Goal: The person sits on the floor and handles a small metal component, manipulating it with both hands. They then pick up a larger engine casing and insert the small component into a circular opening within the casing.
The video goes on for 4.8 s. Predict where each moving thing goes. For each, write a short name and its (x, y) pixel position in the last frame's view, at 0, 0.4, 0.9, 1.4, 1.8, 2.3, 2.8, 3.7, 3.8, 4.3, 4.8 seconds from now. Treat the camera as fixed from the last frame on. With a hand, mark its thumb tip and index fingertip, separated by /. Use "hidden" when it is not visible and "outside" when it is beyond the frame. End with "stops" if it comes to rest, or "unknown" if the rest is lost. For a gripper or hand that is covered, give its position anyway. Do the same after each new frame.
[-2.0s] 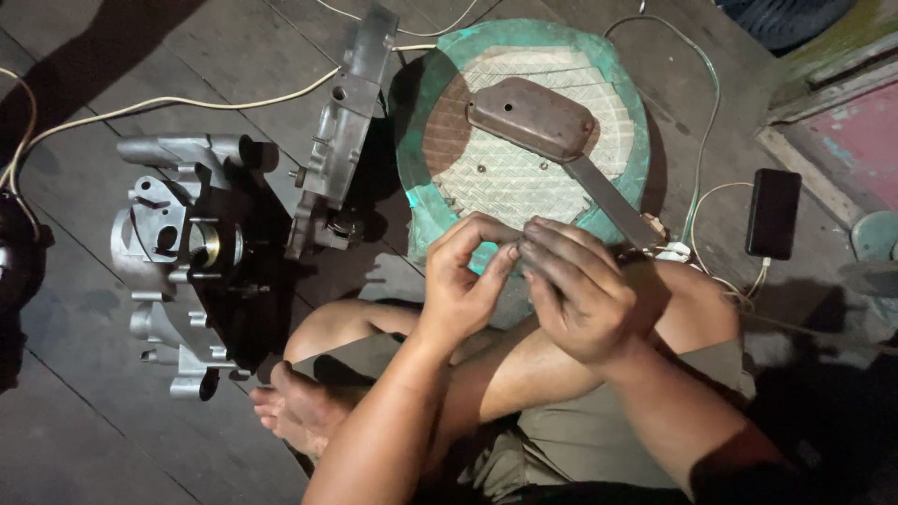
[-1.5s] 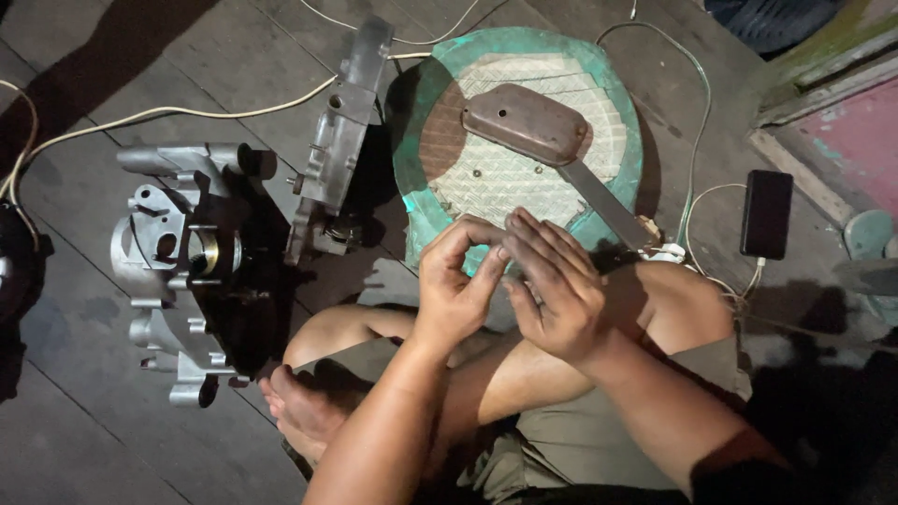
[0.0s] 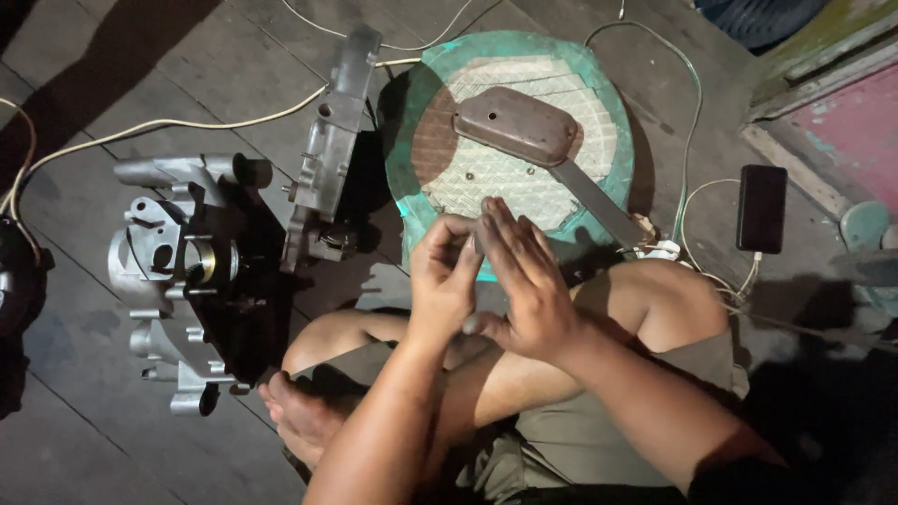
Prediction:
small metal bolt with nut: (474, 236) (489, 240) (498, 244) (494, 243) (482, 238) (479, 235) (483, 237) (472, 235) (472, 236) (478, 235) (481, 233)
left hand: (480, 240)/(487, 239) (493, 243)/(492, 243) (500, 247)/(496, 244) (498, 246)/(496, 244) (490, 241)/(491, 239) (482, 234)/(486, 241) (488, 239)/(488, 239) (476, 235)/(480, 231) stops
right hand: (461, 333)/(478, 218) (506, 244)/(481, 221) (509, 246)/(493, 225) (500, 254)/(486, 231) (470, 296)/(478, 225) (465, 312)/(478, 230) (466, 315)/(482, 225) (452, 321)/(468, 232) (453, 317)/(469, 228) (462, 327)/(478, 228) (457, 304)/(480, 219)

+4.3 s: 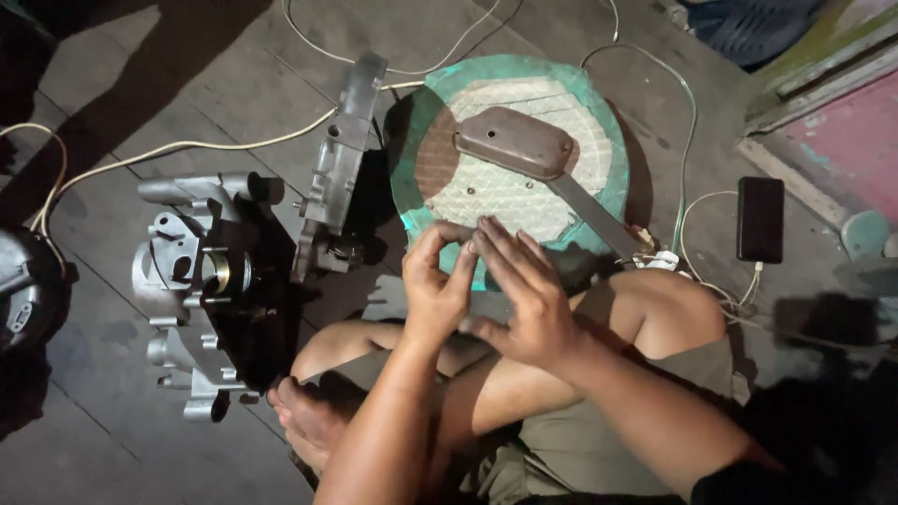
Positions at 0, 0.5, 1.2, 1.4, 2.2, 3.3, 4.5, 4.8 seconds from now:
right hand: (458, 330)/(472, 236) (454, 309)/(475, 227) (451, 311)/(466, 233) (453, 317)/(470, 232) (461, 325)/(473, 235) (457, 323)/(469, 237) stops

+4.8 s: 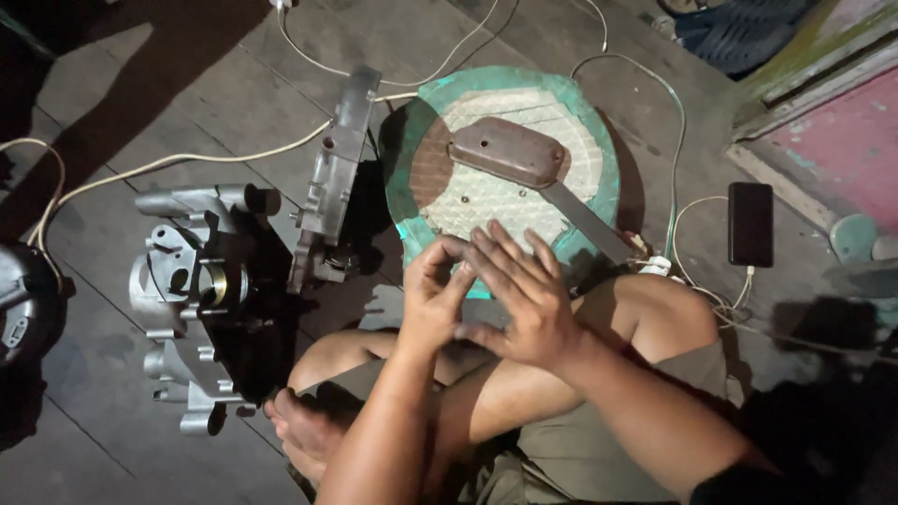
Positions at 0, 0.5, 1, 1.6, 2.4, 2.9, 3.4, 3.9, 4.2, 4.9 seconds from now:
small metal bolt with nut: (467, 264) (468, 257) (466, 257) (470, 257) (479, 254) (480, 252) (477, 249) (476, 250) (480, 252) (489, 267)
left hand: (476, 262)/(478, 263) (471, 257)/(476, 259) (472, 258)/(476, 257) (478, 260)/(479, 261) (482, 249)/(480, 256) (476, 246)/(477, 250) (477, 244)/(474, 248) (476, 248)/(477, 252) (479, 249)/(477, 251) outside
right hand: (448, 333)/(463, 248) (452, 333)/(468, 249) (447, 338)/(463, 254) (451, 334)/(471, 247) (458, 318)/(475, 246) (470, 355)/(485, 235) (464, 365)/(477, 243) (464, 355)/(475, 243) (471, 332)/(475, 240) (484, 276)/(489, 261)

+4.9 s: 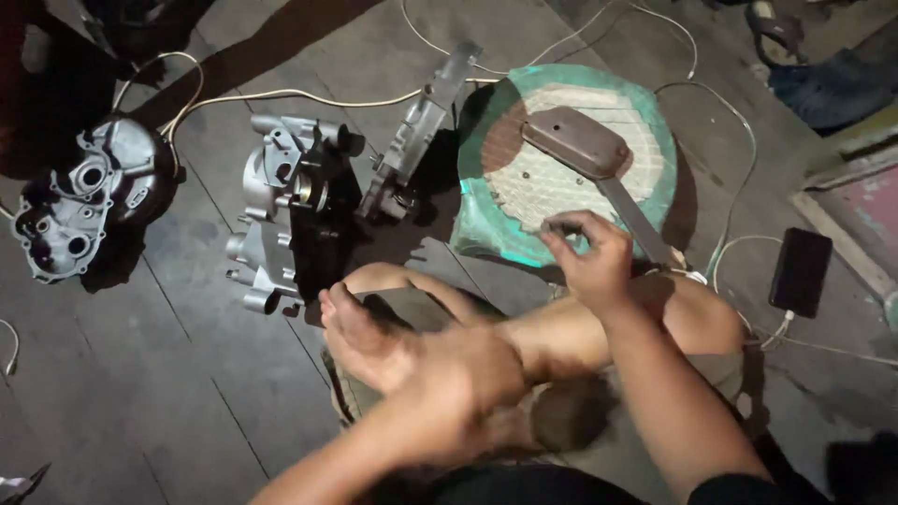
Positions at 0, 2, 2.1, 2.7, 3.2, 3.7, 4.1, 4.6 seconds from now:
small metal bolt with nut: (550, 231) (557, 222) (549, 222) (582, 199) (543, 210) (541, 207) (541, 205) (537, 199)
right hand: (544, 239)/(552, 226) (546, 227)/(552, 218) (546, 227)/(552, 218) (585, 202)/(591, 194) (545, 217)/(549, 203) (540, 209)/(540, 193) (547, 205)/(543, 199) (531, 212)/(534, 193)

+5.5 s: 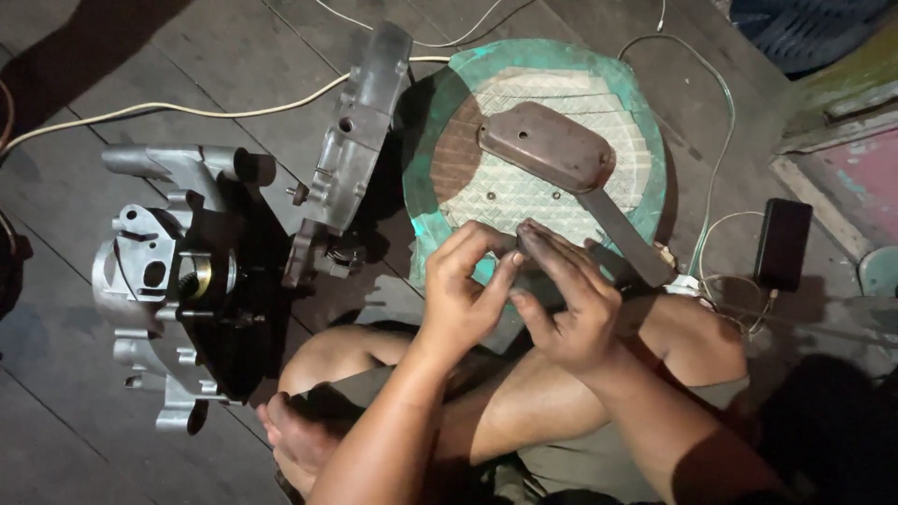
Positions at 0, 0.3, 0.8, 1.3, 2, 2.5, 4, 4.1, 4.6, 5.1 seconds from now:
right hand: (510, 287)/(518, 242) (515, 285)/(522, 236) (514, 281)/(514, 237) (507, 289)/(513, 239) (498, 324)/(515, 233) (503, 329)/(513, 233) (502, 293)/(517, 238) (498, 295)/(514, 238) (497, 323)/(505, 253) (496, 321)/(513, 240)

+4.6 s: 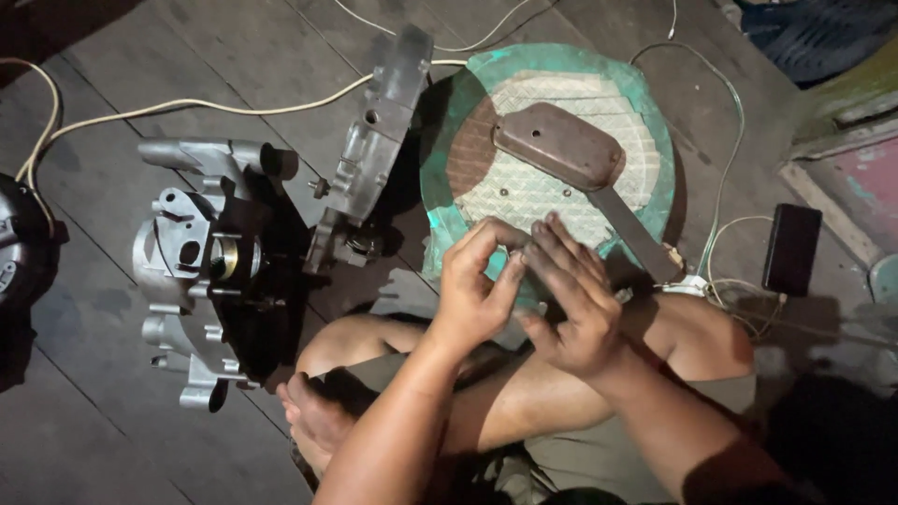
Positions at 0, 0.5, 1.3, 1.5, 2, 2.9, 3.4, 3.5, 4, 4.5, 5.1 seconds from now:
small metal bolt with nut: (523, 251) (528, 250) (529, 246) (529, 242) (527, 249) (530, 251) (537, 257) (541, 257) (532, 262) (544, 267) (543, 272)
left hand: (528, 250)/(530, 254) (529, 249)/(530, 254) (530, 250)/(532, 251) (526, 247)/(529, 250) (529, 250)/(530, 251) (525, 252)/(529, 257) (528, 248)/(529, 275) (533, 250)/(531, 276) (532, 262)/(526, 268) (538, 269)/(532, 272) (537, 271)/(523, 281)
right hand: (512, 315)/(521, 250) (511, 312)/(529, 237) (504, 348)/(527, 241) (505, 357)/(532, 237) (504, 358)/(528, 240) (512, 363)/(530, 244) (533, 273)/(540, 246) (538, 263)/(546, 249) (551, 275)/(545, 261) stops

